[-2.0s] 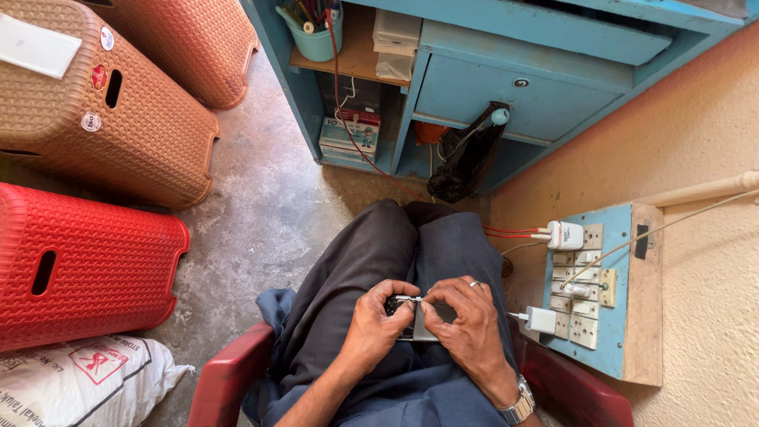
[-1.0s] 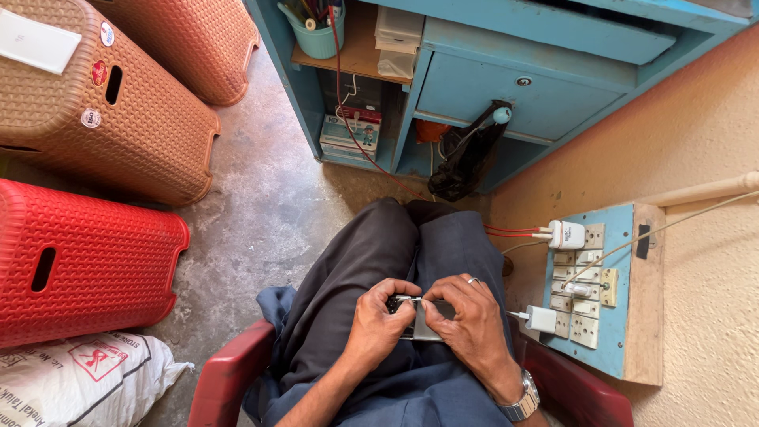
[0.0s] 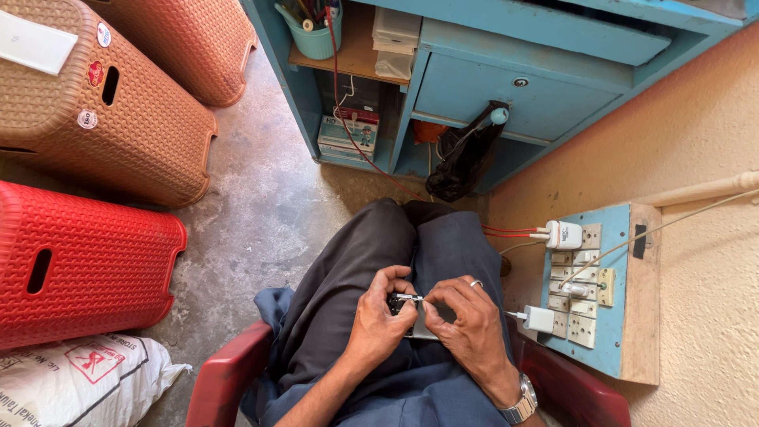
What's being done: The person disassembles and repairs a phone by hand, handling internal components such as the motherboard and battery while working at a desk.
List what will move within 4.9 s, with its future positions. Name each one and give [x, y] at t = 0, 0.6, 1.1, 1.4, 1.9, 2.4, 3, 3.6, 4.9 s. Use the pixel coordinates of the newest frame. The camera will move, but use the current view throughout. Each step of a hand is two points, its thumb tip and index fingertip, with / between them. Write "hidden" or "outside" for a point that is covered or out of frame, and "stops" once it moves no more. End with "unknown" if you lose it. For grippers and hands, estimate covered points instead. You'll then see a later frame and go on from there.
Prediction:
left hand: [411, 302]/[405, 272] [412, 300]/[403, 272] [411, 297]/[410, 277] [420, 297]/[422, 291] [425, 300]/[424, 297] [427, 302]/[426, 303] [421, 295]/[422, 294] [445, 295]/[444, 296] [457, 288]/[448, 292]
right hand: [427, 304]/[432, 300] [423, 307]/[429, 301] [427, 305]/[432, 297] [431, 308]/[434, 298] [447, 310]/[448, 302] [449, 310]/[450, 301] [470, 300]/[470, 287] stops

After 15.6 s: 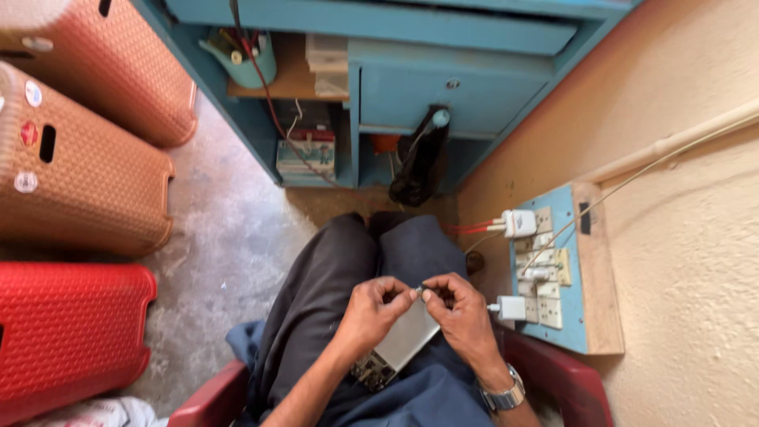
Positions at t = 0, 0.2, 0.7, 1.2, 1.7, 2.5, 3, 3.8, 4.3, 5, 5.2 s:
opened phone chassis with silver panel: [404, 337] [405, 334] [413, 337] [419, 339] [425, 341] [431, 318] [433, 323] [429, 326] [429, 327] [429, 332] [427, 325]
left hand: [415, 294]/[411, 300] [415, 290]/[410, 293] [405, 298]/[413, 297] [406, 320]/[410, 324] [417, 291]/[418, 307] [419, 282]/[418, 291] [419, 280]/[423, 286] [421, 278]/[428, 282] [420, 278]/[427, 284] [419, 284]/[424, 289] [416, 280]/[421, 286]
right hand: [426, 294]/[426, 289] [428, 289]/[426, 282] [423, 285]/[419, 277] [425, 289]/[421, 284] [429, 290]/[426, 285] [430, 281]/[427, 279] [437, 275]/[433, 267] [434, 280]/[433, 275] [448, 279]/[442, 274] [434, 285]/[434, 284] [438, 281]/[436, 277]

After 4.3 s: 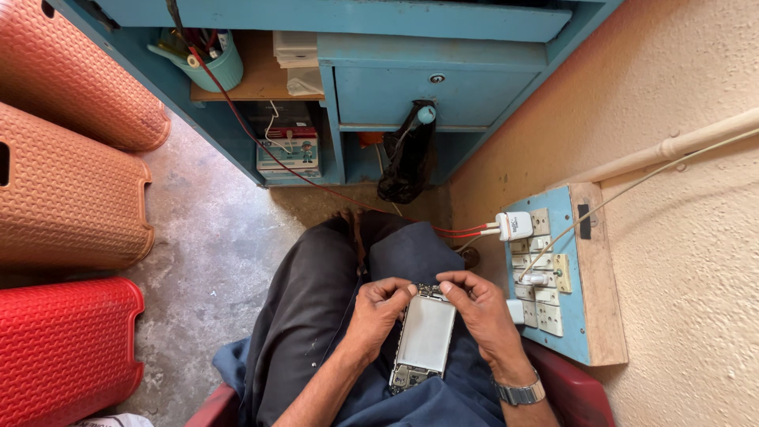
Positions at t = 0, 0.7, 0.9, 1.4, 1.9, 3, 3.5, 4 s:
opened phone chassis with silver panel: [425, 339] [424, 343] [423, 335] [413, 302] [424, 285] stops
left hand: [413, 287]/[420, 292] [413, 293]/[418, 297] [410, 289]/[414, 293] [393, 272]/[398, 275] [405, 273]/[408, 278] [408, 276]/[409, 277] stops
right hand: [442, 287]/[437, 280] [428, 293]/[429, 291] [432, 288]/[431, 283] [455, 174]/[456, 168] outside outside outside outside

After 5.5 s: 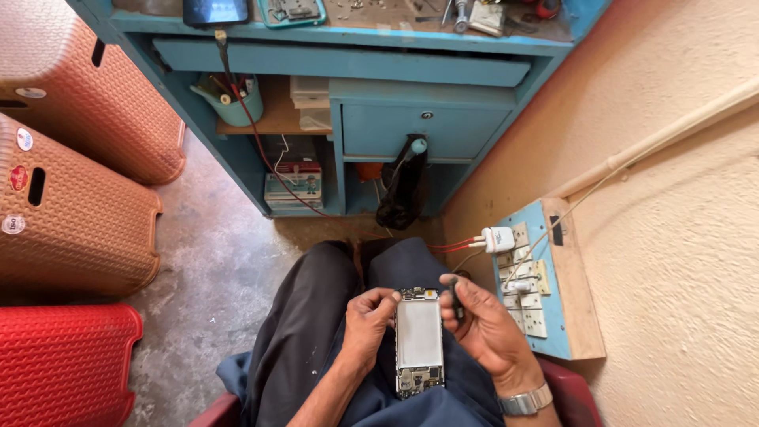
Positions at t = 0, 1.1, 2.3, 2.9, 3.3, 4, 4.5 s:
opened phone chassis with silver panel: [419, 340] [379, 322] [325, 295] stops
small black phone speaker module: [455, 299] [470, 295] [323, 240] hidden hidden [382, 279] [385, 283]
left hand: [397, 294]/[403, 300] [411, 293]/[404, 290] [312, 203]/[336, 205] [337, 214]/[383, 194] [331, 227]/[388, 209] [340, 243]/[397, 224] [346, 250]/[397, 228]
right hand: [464, 285]/[446, 281] [491, 270]/[450, 267] [501, 15]/[502, 9] [312, 183]/[314, 132] [380, 193]/[361, 146] [417, 193]/[394, 156] [428, 211]/[403, 179]

